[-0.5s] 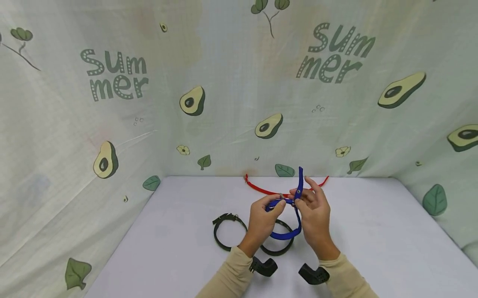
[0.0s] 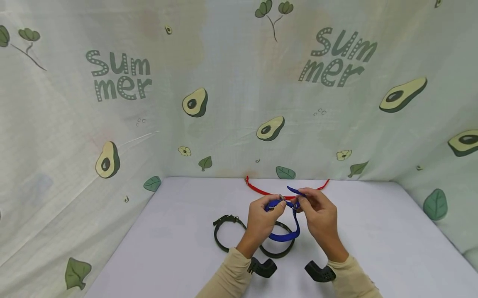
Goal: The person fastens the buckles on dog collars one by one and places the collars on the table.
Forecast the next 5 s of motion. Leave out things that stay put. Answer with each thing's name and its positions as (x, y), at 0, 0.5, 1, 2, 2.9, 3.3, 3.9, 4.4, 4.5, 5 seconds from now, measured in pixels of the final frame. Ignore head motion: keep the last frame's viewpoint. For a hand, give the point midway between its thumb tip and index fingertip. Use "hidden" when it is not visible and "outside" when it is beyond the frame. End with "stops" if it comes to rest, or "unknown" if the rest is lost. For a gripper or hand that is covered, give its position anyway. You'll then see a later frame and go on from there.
left hand: (287, 203) (289, 205) (286, 202) (277, 197) (289, 205) (291, 205) (291, 206) (289, 204) stops
right hand: (302, 196) (300, 200) (293, 202) (292, 204) (293, 202) (294, 200) (296, 198) (294, 199) (293, 200) (290, 204)

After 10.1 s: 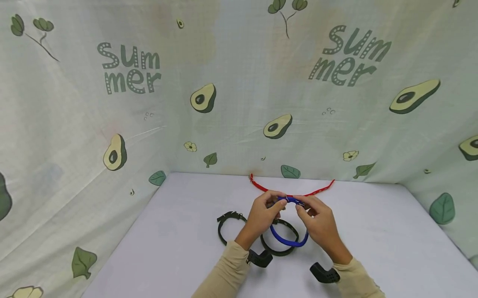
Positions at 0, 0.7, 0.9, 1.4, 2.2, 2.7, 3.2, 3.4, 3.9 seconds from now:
blue dog collar: (289, 243) (292, 248) (293, 245) (299, 244) (314, 246) (317, 250) (321, 250) (322, 251) (324, 254)
left hand: (290, 201) (287, 204) (286, 203) (289, 205) (301, 216) (304, 225) (310, 229) (312, 233) (312, 234)
right hand: (299, 204) (299, 206) (302, 210) (313, 217) (326, 219) (329, 223) (334, 227) (337, 229) (337, 233)

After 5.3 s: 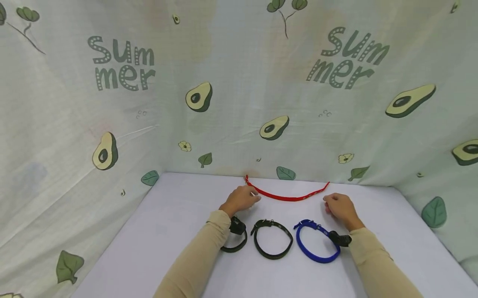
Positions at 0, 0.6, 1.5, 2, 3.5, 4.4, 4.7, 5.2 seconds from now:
red dog collar: (286, 199) (286, 198) (286, 201) (288, 201) (284, 229) (283, 239) stops
left hand: (261, 200) (258, 192) (260, 195) (261, 194) (256, 188) (259, 190) stops
right hand: (329, 203) (321, 191) (317, 197) (321, 196) (320, 201) (313, 201) (311, 202) (308, 203)

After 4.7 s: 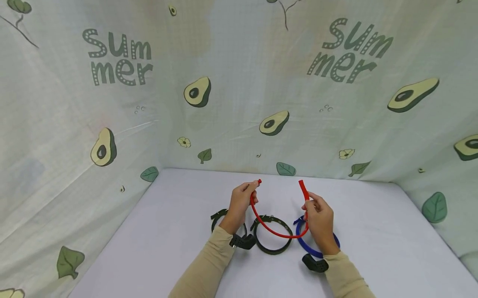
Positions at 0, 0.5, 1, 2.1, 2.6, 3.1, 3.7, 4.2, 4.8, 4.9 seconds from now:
red dog collar: (282, 236) (282, 238) (277, 244) (276, 246) (277, 245) (280, 241) (280, 240) stops
left hand: (260, 186) (263, 187) (268, 190) (273, 195) (276, 198) (275, 198) stops
right hand: (311, 198) (308, 199) (295, 201) (288, 203) stops

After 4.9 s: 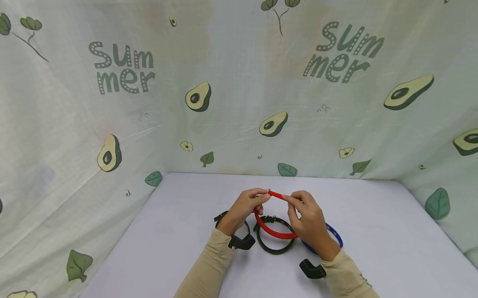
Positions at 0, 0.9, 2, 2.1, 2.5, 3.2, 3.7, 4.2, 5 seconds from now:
red dog collar: (279, 235) (282, 245) (284, 235) (284, 236) (284, 233) (284, 238) (283, 234) (280, 235) (275, 232)
left hand: (273, 198) (275, 198) (282, 193) (281, 191) (275, 187) (287, 201) (287, 200) (286, 199) (284, 197)
right hand: (289, 202) (289, 199) (284, 201) (285, 201) (287, 202) (293, 198) (298, 192) (302, 189) (296, 195)

